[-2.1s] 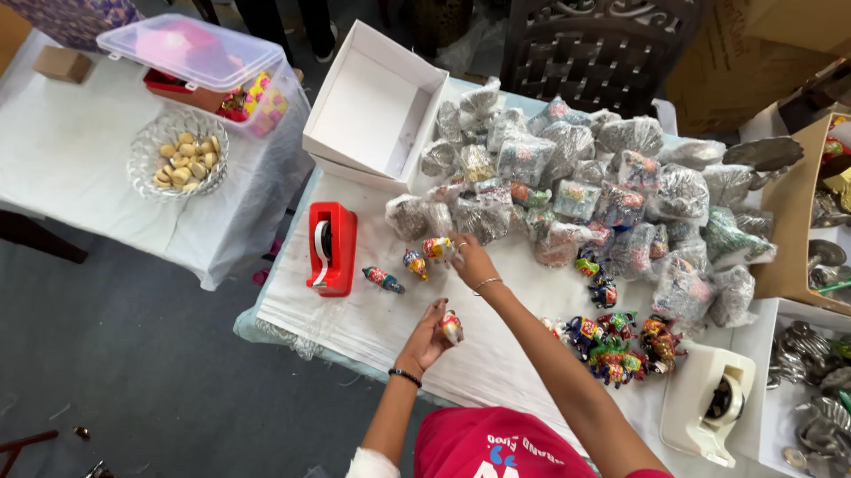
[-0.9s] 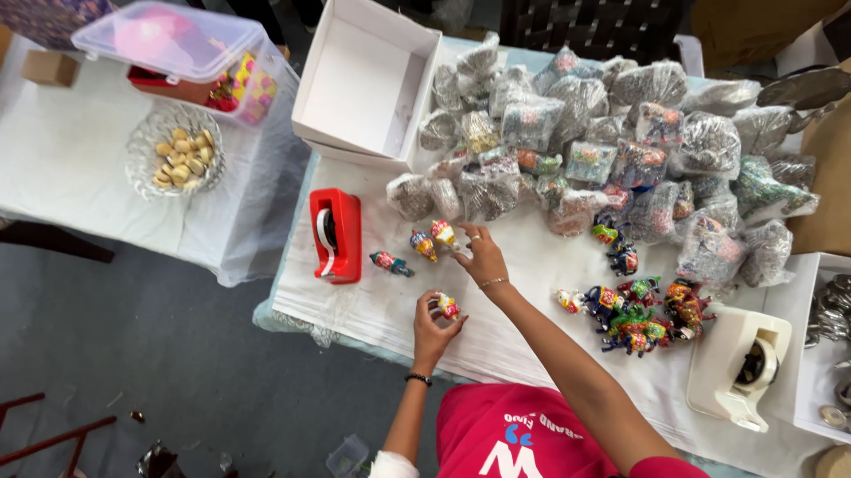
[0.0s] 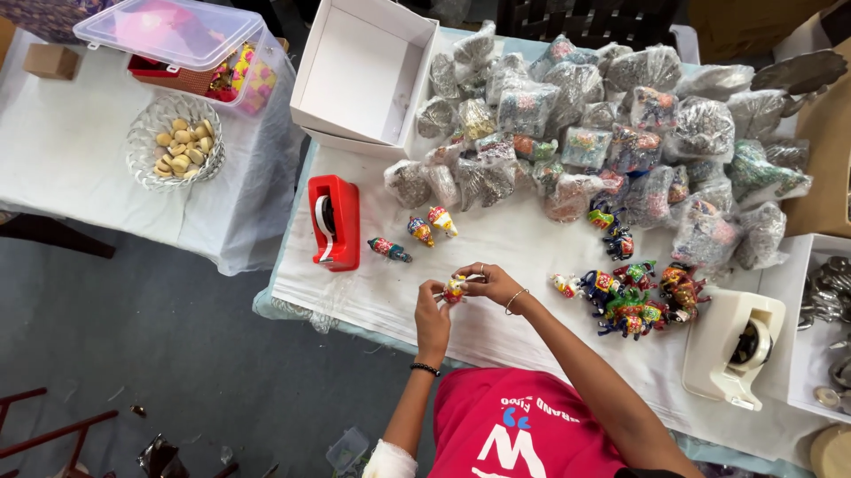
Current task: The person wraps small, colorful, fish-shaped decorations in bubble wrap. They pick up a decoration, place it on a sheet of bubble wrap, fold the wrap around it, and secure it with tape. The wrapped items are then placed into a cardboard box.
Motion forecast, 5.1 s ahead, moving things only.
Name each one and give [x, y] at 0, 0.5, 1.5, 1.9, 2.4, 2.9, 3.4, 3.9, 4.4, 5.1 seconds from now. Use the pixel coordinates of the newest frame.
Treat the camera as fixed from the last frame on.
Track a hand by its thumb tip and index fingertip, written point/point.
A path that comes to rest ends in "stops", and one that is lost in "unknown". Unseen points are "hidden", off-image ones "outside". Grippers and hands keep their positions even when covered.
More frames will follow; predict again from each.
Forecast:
white, yellow and red elephant figurine: [455, 288] [450, 295] [437, 286] stops
white elephant figurine with red saddle: [565, 284] [565, 284] [574, 284] [560, 288] [512, 290] [493, 275] [525, 276] [527, 268] stops
navy elephant figurine with yellow saddle: [598, 285] [598, 285] [598, 285] [603, 282] [572, 260] [487, 226] stops
dark elephant figurine with red saddle: [618, 243] [618, 243] [618, 243] [618, 243] [618, 243] [618, 243] [611, 251] [603, 261] [632, 227] [595, 216]
green elephant figurine with yellow saddle: [602, 215] [602, 215] [602, 215] [602, 215] [602, 215] [602, 215] [602, 215] [602, 215] [580, 255] [570, 275]
left hand: [455, 305]/[442, 281] [446, 301]/[449, 284] [597, 290]/[567, 271] [567, 303]/[562, 261] [512, 281]/[519, 278] [500, 272]/[496, 267] [498, 265]/[505, 266] [589, 239]/[597, 219] [589, 261]/[585, 247] [570, 278]/[578, 251]
right hand: [464, 286]/[456, 276] [468, 309]/[456, 295] [650, 297]/[653, 286] [605, 304]/[613, 270] [569, 265]/[580, 247] [489, 243]/[492, 214] [594, 235]/[609, 222] [618, 272]/[598, 263] [630, 231]/[632, 225] [586, 264]/[583, 248]

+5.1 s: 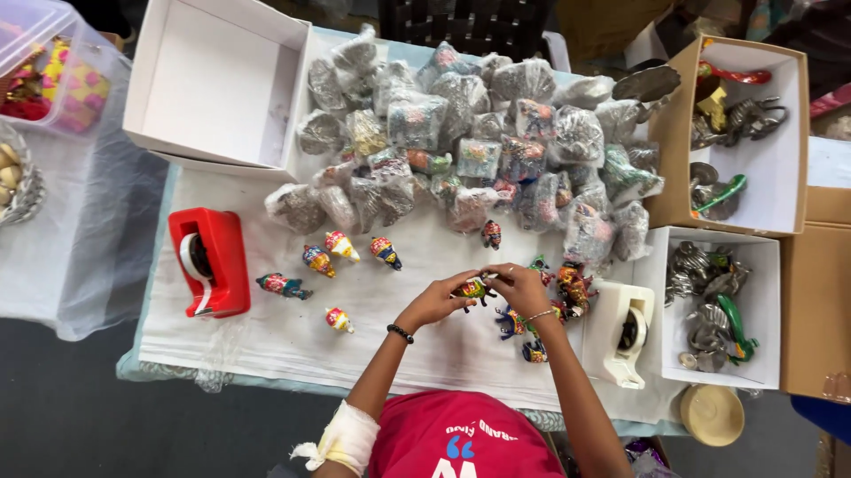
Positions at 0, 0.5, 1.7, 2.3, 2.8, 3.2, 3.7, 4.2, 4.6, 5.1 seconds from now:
green elephant figurine with yellow saddle: [473, 289] [519, 230] stops
green elephant figurine with red saddle: [541, 270] hidden [528, 275] [533, 245] stops
slim blue figurine with yellow saddle: [511, 321] [511, 321] [511, 321] [507, 324] [509, 310] [469, 257] [409, 237] stops
slim green figurine with orange saddle: [526, 314] [526, 314] [526, 314] [526, 314] [526, 314] [526, 314] [526, 314] [526, 314] [505, 307] [448, 250]
left hand: [474, 299]/[478, 268] [467, 299]/[469, 284] [498, 323]/[496, 315] [489, 321]/[495, 315] [491, 314]/[496, 306] [490, 311]/[482, 295] [490, 311]/[485, 303] [488, 310]/[483, 298] [497, 305]/[488, 296] [444, 257]/[459, 255]
right hand: [487, 282]/[483, 265] [522, 244]/[531, 238] [530, 292]/[544, 267] [523, 251]/[543, 250] [508, 301]/[512, 293] [474, 269]/[473, 257] [418, 256]/[406, 249] [458, 264]/[445, 248] [519, 309]/[505, 295] [482, 297]/[483, 269]

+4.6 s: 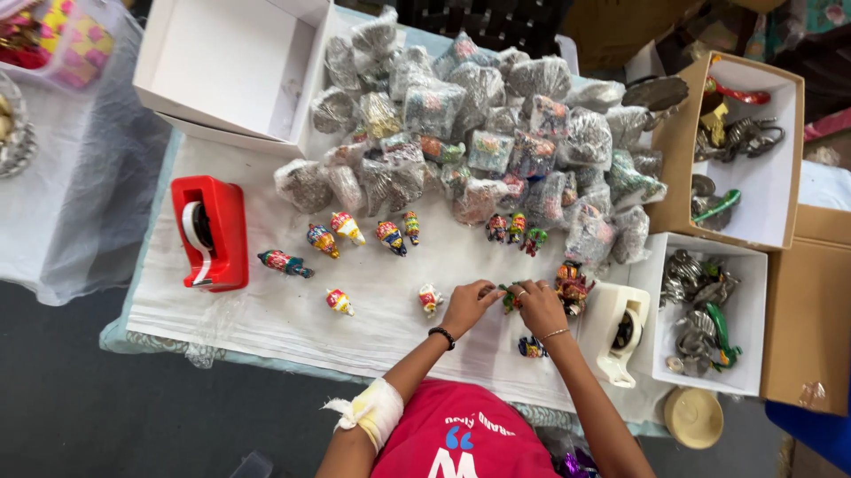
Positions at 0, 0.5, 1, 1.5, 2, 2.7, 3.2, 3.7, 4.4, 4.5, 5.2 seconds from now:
white elephant figurine with red saddle: [429, 299] [429, 299] [429, 299] [429, 299] [429, 299] [429, 299] [429, 299] [429, 299] [429, 299] [429, 299] [455, 320]
slim green figurine with orange saddle: [509, 297] [459, 239] [437, 222] stops
brown painted elephant figurine: [573, 288] [573, 288] [572, 294] [567, 289] [482, 264] [374, 262] [377, 256] [385, 257] stops
lime green and red elephant figurine: [556, 313] [556, 313] [556, 313] [556, 313] [556, 313] [556, 313] [556, 313] [565, 313] [403, 295] [385, 292] [381, 281]
left hand: [502, 295]/[493, 286] [453, 244]/[468, 244] [431, 232]/[445, 228] [444, 258]/[455, 242] [450, 319]/[446, 295] [448, 340]/[462, 325] [450, 345]/[460, 320] [480, 303]/[480, 297] [415, 310]/[407, 294] [406, 318]/[394, 300] [464, 339]/[458, 314]
right hand: [522, 301]/[510, 286] [493, 283]/[497, 255] [562, 313]/[568, 297] [557, 298]/[568, 272] [491, 272]/[497, 266] [388, 268]/[397, 266] [398, 272]/[406, 263] [552, 323]/[560, 299] [421, 301]/[419, 293] [401, 300]/[399, 293] [539, 278]/[547, 272]

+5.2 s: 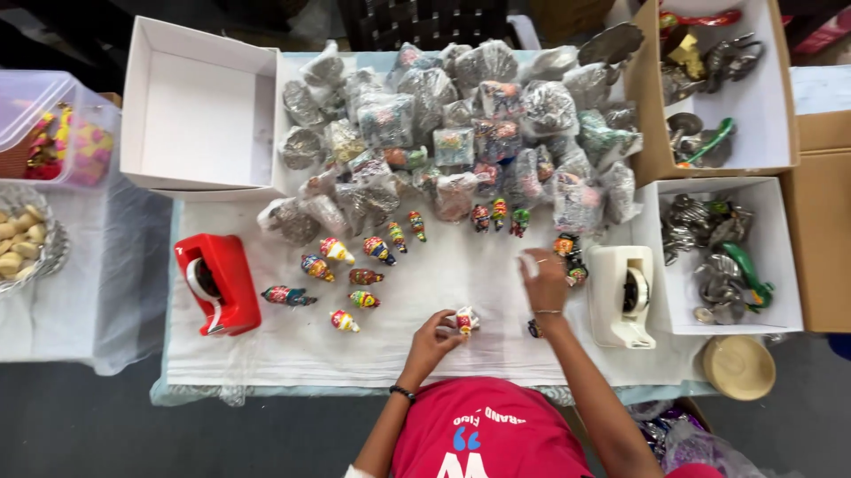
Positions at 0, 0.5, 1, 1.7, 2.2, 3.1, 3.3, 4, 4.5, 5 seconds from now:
white elephant figurine with red saddle: [465, 321] [478, 318] [467, 316] [467, 318] [467, 318] [466, 285] [466, 282] [468, 286] [473, 278] [483, 275]
black elephant figurine with orange saddle: [565, 246] [561, 252] [557, 260] [547, 227] stops
black painted elephant figurine: [576, 274] [576, 274] [576, 274] [576, 274] [543, 286] [580, 253] stops
small navy elephant figurine with orange saddle: [535, 328] [535, 328] [535, 328] [535, 328] [535, 328] [535, 328] [535, 328] [567, 286] [574, 280] [574, 280]
left hand: [460, 336]/[452, 313] [488, 338]/[475, 307] [479, 335]/[465, 306] [479, 335]/[467, 307] [480, 333]/[466, 305] [477, 294]/[463, 269] [475, 294]/[462, 268] [479, 299]/[464, 269] [467, 284]/[454, 256] [462, 285]/[451, 258]
right hand: [519, 260]/[525, 252] [536, 239]/[557, 227] [559, 270]/[562, 261] [555, 234]/[556, 238] [541, 294]/[553, 274] [564, 243]/[584, 249] [555, 271]/[589, 268] [572, 272]/[573, 277] [589, 326]/[585, 323] [628, 431]/[633, 428]

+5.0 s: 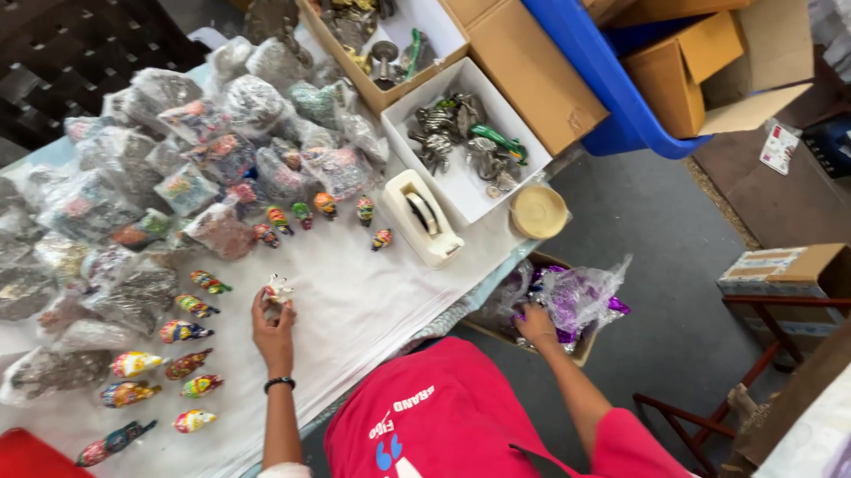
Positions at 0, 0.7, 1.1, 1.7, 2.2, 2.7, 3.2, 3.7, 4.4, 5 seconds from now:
white elephant figurine with red saddle: [277, 289] [303, 292] [303, 292] [283, 284] [316, 254] [310, 241] stops
clear bubble wrap sheet: [578, 295] [471, 294] [432, 313] [344, 360] [287, 329] [318, 341] [316, 330] [305, 347] [280, 322] [287, 317]
left hand: [289, 305]/[264, 289] [394, 249]/[410, 230] [373, 284]/[364, 268] [353, 351]/[345, 328] [299, 356]/[284, 327] [265, 364]/[245, 362] [252, 337]/[251, 331] [279, 325]/[266, 303] [275, 352]/[248, 364] [243, 375]/[252, 374]
right hand: [511, 314]/[514, 309] [436, 337]/[426, 337] [418, 372]/[403, 384] [307, 284]/[288, 268] [325, 263]/[318, 250] [363, 270]/[359, 263] [386, 280]/[388, 273] [330, 321]/[293, 260] [330, 357]/[299, 334] [348, 352]/[316, 335]

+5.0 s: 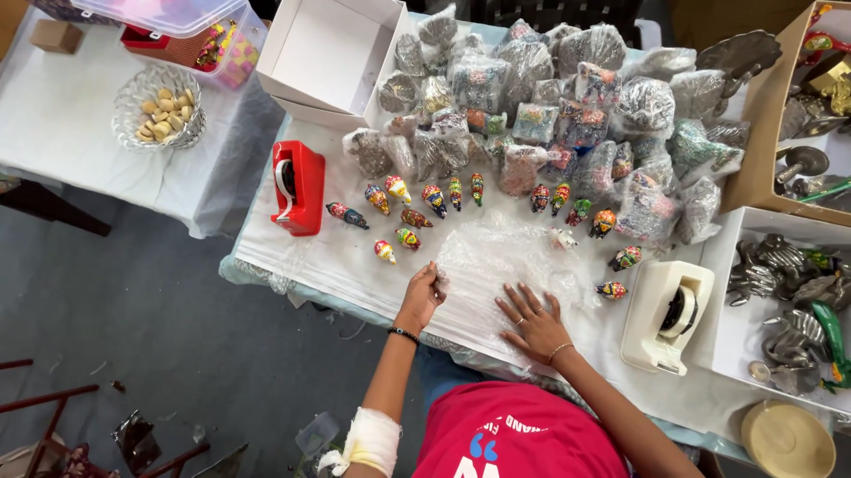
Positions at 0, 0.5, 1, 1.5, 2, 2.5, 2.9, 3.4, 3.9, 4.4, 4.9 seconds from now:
teal painted animal figurine: [347, 215] [347, 215] [347, 215] [347, 215] [347, 215] [343, 213] [501, 297] [503, 288] [507, 283] [505, 290] [507, 269]
clear bubble wrap sheet: [512, 272] [515, 280] [503, 270] [472, 263] [472, 263] [472, 263] [472, 263] [472, 263] [511, 271] [503, 273] [508, 249]
left hand: [433, 266]/[437, 272] [438, 269]/[447, 273] [454, 263]/[451, 268] [448, 269]/[457, 258] [414, 272]/[426, 253] [342, 224]/[340, 207] [476, 296]/[480, 282] [465, 271]/[447, 250] [522, 309]/[527, 281] [493, 281]/[502, 278] [512, 228]/[518, 225]
right hand: [501, 334]/[497, 299] [476, 309]/[477, 305] [497, 327]/[494, 322] [493, 301]/[494, 277] [479, 294]/[482, 266] [487, 299]/[495, 271] [504, 298]/[508, 294] [539, 300]/[563, 299] [548, 315]/[566, 306] [499, 309]/[537, 313] [497, 331]/[501, 332]

